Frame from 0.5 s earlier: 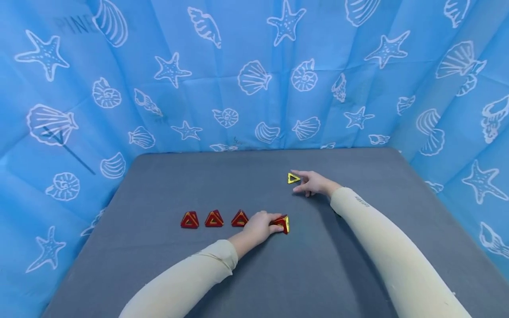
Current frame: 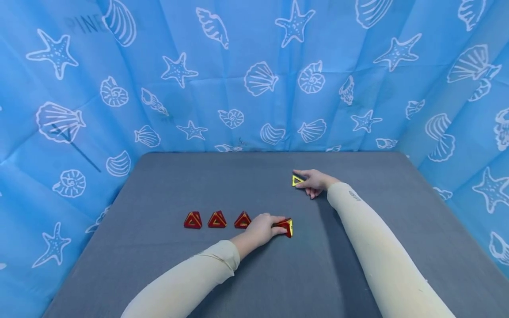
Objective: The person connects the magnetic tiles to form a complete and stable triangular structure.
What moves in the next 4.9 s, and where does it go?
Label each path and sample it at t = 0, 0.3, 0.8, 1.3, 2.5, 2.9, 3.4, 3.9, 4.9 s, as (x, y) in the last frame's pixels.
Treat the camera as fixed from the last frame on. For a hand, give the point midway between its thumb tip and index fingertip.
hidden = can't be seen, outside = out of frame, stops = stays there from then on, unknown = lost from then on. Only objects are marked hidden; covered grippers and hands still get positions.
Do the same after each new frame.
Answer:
yellow and red triangular magnetic tile: (297, 181) (297, 181) (298, 180) (298, 187) (304, 203) (304, 210) (304, 219) (299, 226) (293, 225)
right hand: (300, 178) (299, 179) (302, 180) (301, 188) (308, 203) (308, 210) (308, 219) (304, 227) (297, 227)

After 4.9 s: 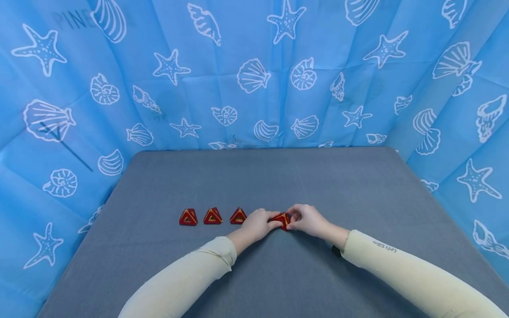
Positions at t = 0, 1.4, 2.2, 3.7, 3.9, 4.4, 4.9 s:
left hand: (286, 218) (285, 228) (285, 223) (286, 220) (283, 218) (285, 227) (283, 225)

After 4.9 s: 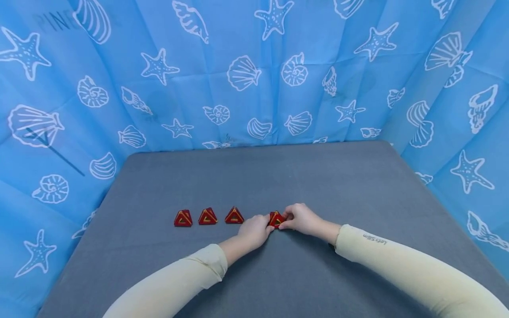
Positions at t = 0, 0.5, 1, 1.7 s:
red magnetic tile pyramid: (276, 220) (271, 221) (265, 220) (260, 217)
left hand: (277, 223) (272, 223) (266, 222) (261, 220)
right hand: (285, 226) (277, 220) (270, 220) (264, 215)

